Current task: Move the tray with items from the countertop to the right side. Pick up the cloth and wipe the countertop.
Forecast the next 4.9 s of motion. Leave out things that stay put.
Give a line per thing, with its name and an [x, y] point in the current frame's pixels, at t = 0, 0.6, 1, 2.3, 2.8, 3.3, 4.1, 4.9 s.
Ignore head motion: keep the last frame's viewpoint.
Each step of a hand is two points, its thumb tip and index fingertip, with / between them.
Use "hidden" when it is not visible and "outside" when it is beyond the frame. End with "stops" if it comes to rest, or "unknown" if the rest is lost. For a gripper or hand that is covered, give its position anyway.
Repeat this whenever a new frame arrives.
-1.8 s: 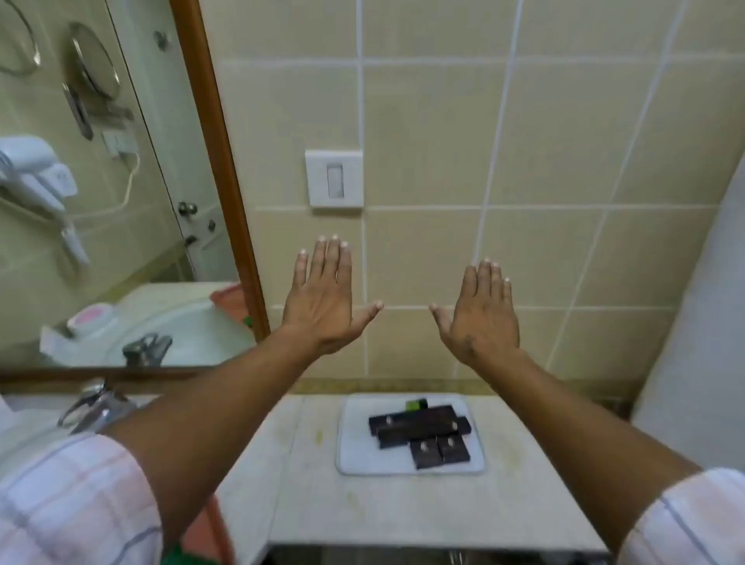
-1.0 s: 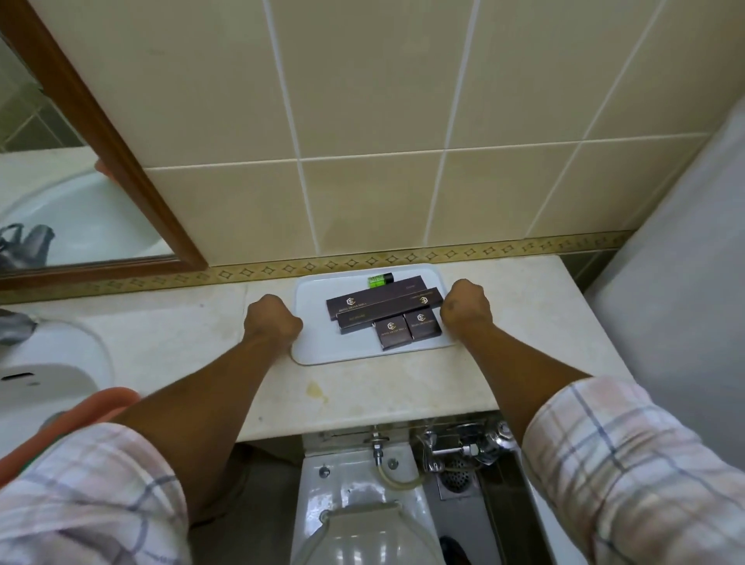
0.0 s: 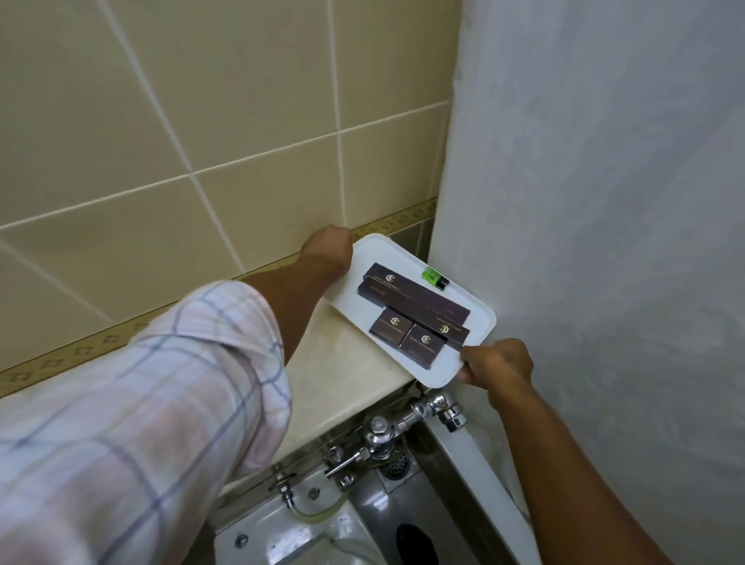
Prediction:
white tray with toiletries: [410, 310] [408, 310] [382, 312] stops
folded green cloth: outside outside outside outside outside outside [154, 378] [267, 335]
left hand: [338, 246]/[341, 248] [341, 252]/[343, 252] [196, 355]/[161, 332] outside [36, 486]/[10, 487] [9, 481]/outside [10, 476]/[9, 447] [9, 475]/[7, 442]
right hand: [459, 354]/[471, 358] [442, 365]/[451, 370] [242, 309]/[273, 279] outside [24, 386]/[27, 381] [11, 454]/[9, 416] [167, 358]/[168, 330] [264, 314]/[267, 291]

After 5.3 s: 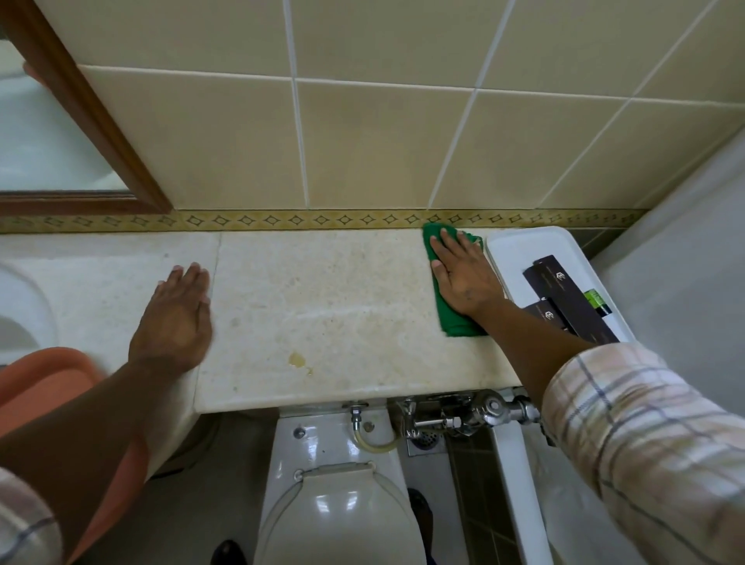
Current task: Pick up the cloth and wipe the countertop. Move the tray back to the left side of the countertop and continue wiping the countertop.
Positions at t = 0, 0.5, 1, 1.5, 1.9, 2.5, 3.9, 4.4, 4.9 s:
white tray with toiletries: [559, 298] [559, 298] [559, 298] [559, 298] [559, 298] [559, 298] [576, 310] [572, 313] [482, 302]
folded green cloth: [458, 281] [474, 326] [336, 365] [259, 298] [264, 344] [438, 330] [267, 261] stops
left hand: [206, 298]/[202, 270] [204, 300]/[199, 275] [202, 299]/[198, 271] [202, 295]/[199, 267] [203, 298]/[200, 269] [202, 300]/[198, 273] [474, 216]/[471, 201] [494, 230]/[494, 233] [377, 285]/[370, 284]
right hand: [436, 259]/[437, 235] [453, 304]/[454, 277] [298, 348]/[310, 310] [215, 281]/[224, 250] [216, 334]/[225, 295] [410, 306]/[420, 277] [613, 354]/[630, 351] [622, 378]/[627, 382] [566, 321]/[573, 313]

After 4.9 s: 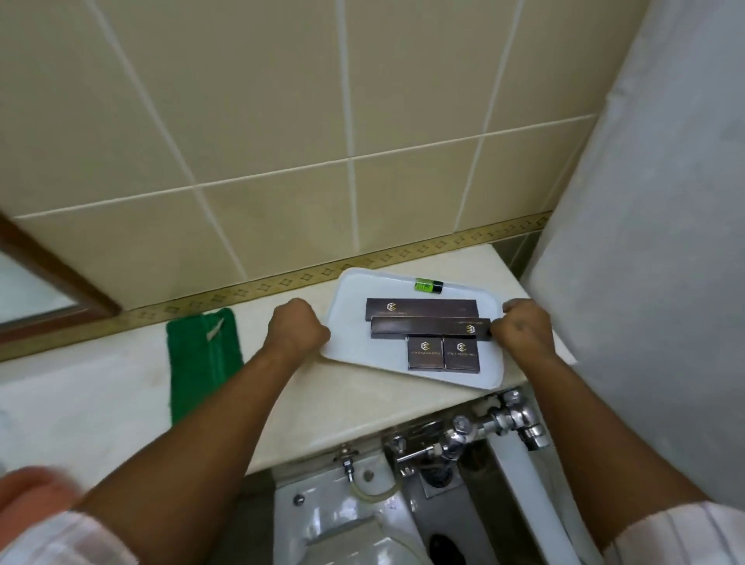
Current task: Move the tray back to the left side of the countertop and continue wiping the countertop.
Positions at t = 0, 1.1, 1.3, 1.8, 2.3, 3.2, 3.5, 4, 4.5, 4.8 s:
white tray with toiletries: [416, 328] [347, 325] stops
folded green cloth: [205, 363] [202, 372] [202, 373] [215, 355] [474, 304] [465, 303] [490, 289] [485, 339] [464, 302] [483, 322]
left hand: [321, 336]/[314, 336] [209, 412]/[177, 413] [203, 409]/[178, 424] [203, 393]/[201, 380] [478, 335]/[473, 325] [415, 406]/[431, 373] [415, 403]/[433, 372] [416, 406]/[435, 374] [416, 405]/[433, 373] [439, 397]/[445, 370]
right hand: [497, 328]/[499, 319] [254, 295]/[245, 295] [188, 341]/[201, 330] [200, 322]/[224, 309] [448, 269]/[462, 258] [440, 282]/[437, 265] [466, 270]/[461, 254] [460, 321]/[453, 299] [439, 283]/[434, 266] [453, 294]/[453, 273]

